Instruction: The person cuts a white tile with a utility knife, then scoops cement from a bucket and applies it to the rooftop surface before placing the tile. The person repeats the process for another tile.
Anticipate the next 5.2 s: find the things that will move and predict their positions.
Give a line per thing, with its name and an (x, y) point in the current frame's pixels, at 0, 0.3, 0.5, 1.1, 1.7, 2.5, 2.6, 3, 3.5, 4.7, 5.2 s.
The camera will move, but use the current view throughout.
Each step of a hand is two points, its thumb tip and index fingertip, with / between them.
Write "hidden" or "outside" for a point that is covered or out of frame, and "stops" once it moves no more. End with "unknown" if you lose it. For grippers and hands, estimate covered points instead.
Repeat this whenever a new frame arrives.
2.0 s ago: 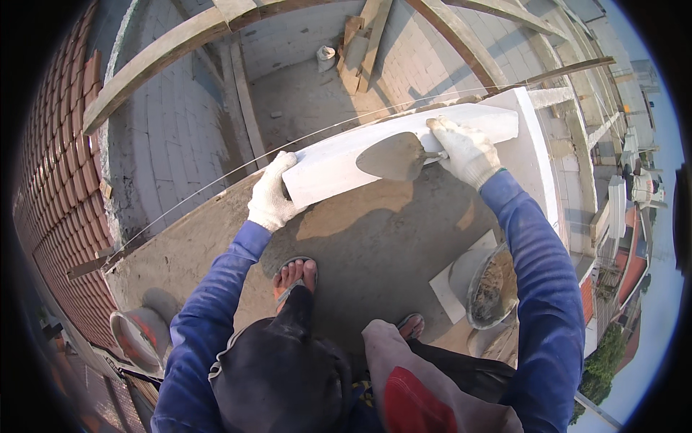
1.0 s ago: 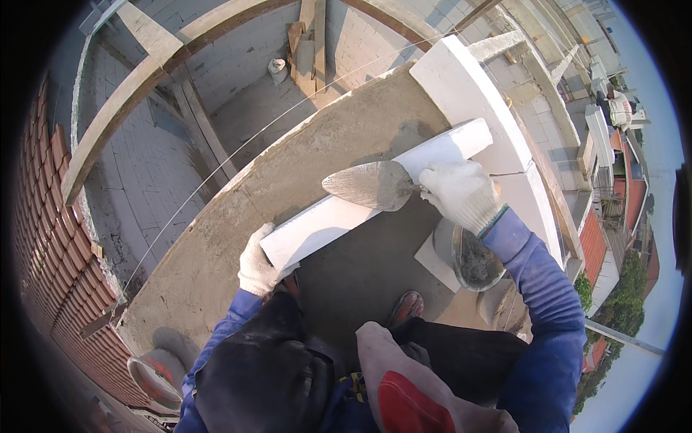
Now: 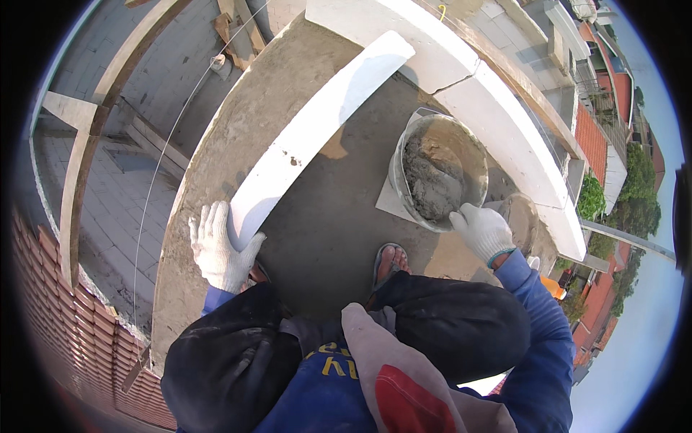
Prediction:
wooden-handled trowel: (441, 197) (436, 198) (439, 194) (314, 89) (278, 58) (315, 64) (307, 64) (312, 49) (307, 59) (272, 65) (280, 67)
left hand: (257, 238)/(222, 205) (258, 236)/(223, 203) (259, 237)/(223, 204) (272, 231)/(238, 194) (273, 237)/(246, 195) (277, 235)/(249, 194) (271, 237)/(242, 197) stops
right hand: (455, 216)/(466, 222) (450, 220)/(457, 237) (458, 223)/(461, 241) (325, 122)/(330, 137) (288, 51)/(274, 55) (304, 91)/(315, 95) (299, 88)/(308, 94) (312, 56)/(313, 65) (313, 48)/(304, 56) (272, 53)/(266, 62) (285, 57)/(278, 64)

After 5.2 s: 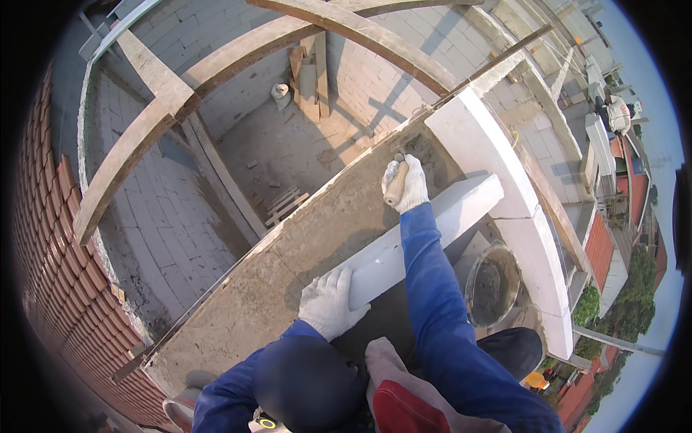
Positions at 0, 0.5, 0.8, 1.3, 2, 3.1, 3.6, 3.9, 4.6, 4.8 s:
wooden-handled trowel: (400, 162) (372, 155) (426, 157) (410, 167) (418, 169) (412, 158) (426, 170) (564, 228) (484, 287) (503, 308)
grey mortar bucket: (490, 285) (490, 285) (490, 285) (490, 285) (490, 285) (490, 285) (490, 285) (490, 285) (513, 298) (521, 317)
left hand: (364, 308)/(346, 267) (363, 307)/(344, 269) (366, 307)/(349, 267) (365, 307)/(347, 267) (364, 306)/(348, 266) (362, 306)/(345, 266) (364, 306)/(344, 267) (368, 306)/(345, 264) (463, 288)/(462, 256) (469, 310)/(480, 272)
right hand: (408, 156)/(400, 159) (378, 176)/(373, 182) (432, 177)/(439, 176) (420, 167)/(415, 171) (408, 171)/(402, 177) (409, 167)/(403, 176) (437, 185)/(424, 198) (563, 267)/(554, 269) (489, 323)/(492, 320) (516, 323)/(520, 319)

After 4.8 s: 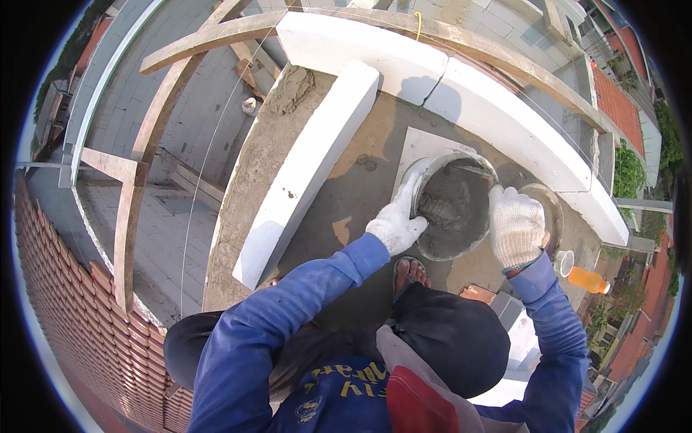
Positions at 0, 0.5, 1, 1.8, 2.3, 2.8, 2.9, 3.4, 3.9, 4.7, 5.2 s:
wooden-handled trowel: (460, 200) (459, 235) (443, 218) (434, 225) (461, 189) (314, 110) (277, 119) (246, 204) (236, 211) (239, 185) (251, 195)
grey mortar bucket: (449, 204) (452, 215) (445, 202) (448, 206) (423, 183) stops
left hand: (417, 220)/(410, 171) (419, 239)/(421, 191) (414, 224)/(401, 170) (420, 232)/(411, 179) (359, 217)/(355, 187) (299, 248)/(286, 211) (296, 242)/(292, 214) (302, 250)/(302, 240) (313, 230)/(313, 218) (314, 245)/(318, 232) (317, 241)/(320, 224)
right hand: (491, 214)/(493, 207) (463, 250)/(469, 258) (466, 250)/(477, 252) (438, 257)/(441, 264) (471, 231)/(467, 241) (344, 156)/(351, 165) (309, 157)/(319, 165) (250, 207)/(261, 194) (248, 193)/(243, 185) (250, 169)/(245, 163) (256, 186)/(266, 173)

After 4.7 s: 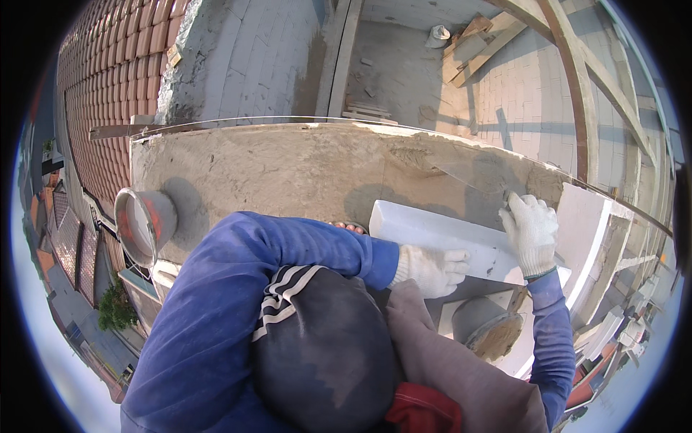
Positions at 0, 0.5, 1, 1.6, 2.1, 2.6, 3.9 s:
wooden-handled trowel: (481, 182) (467, 193) (441, 193) (437, 189) (499, 201) (517, 390) (441, 346)
grey mortar bucket: (487, 330) (487, 330) (487, 330) (487, 330) (487, 330) (487, 330) (467, 357)
left hand: (436, 285)/(445, 282) (438, 283)/(453, 281) (442, 282)/(463, 263) (442, 277)/(457, 273) (432, 285)/(442, 281) (466, 322)/(476, 310) (458, 350)/(481, 336)
right hand: (506, 211)/(511, 200) (485, 212)/(495, 215) (465, 208)/(475, 205) (470, 208)/(479, 204) (523, 235)/(532, 232) (496, 411)/(497, 410) (420, 360)/(416, 363)

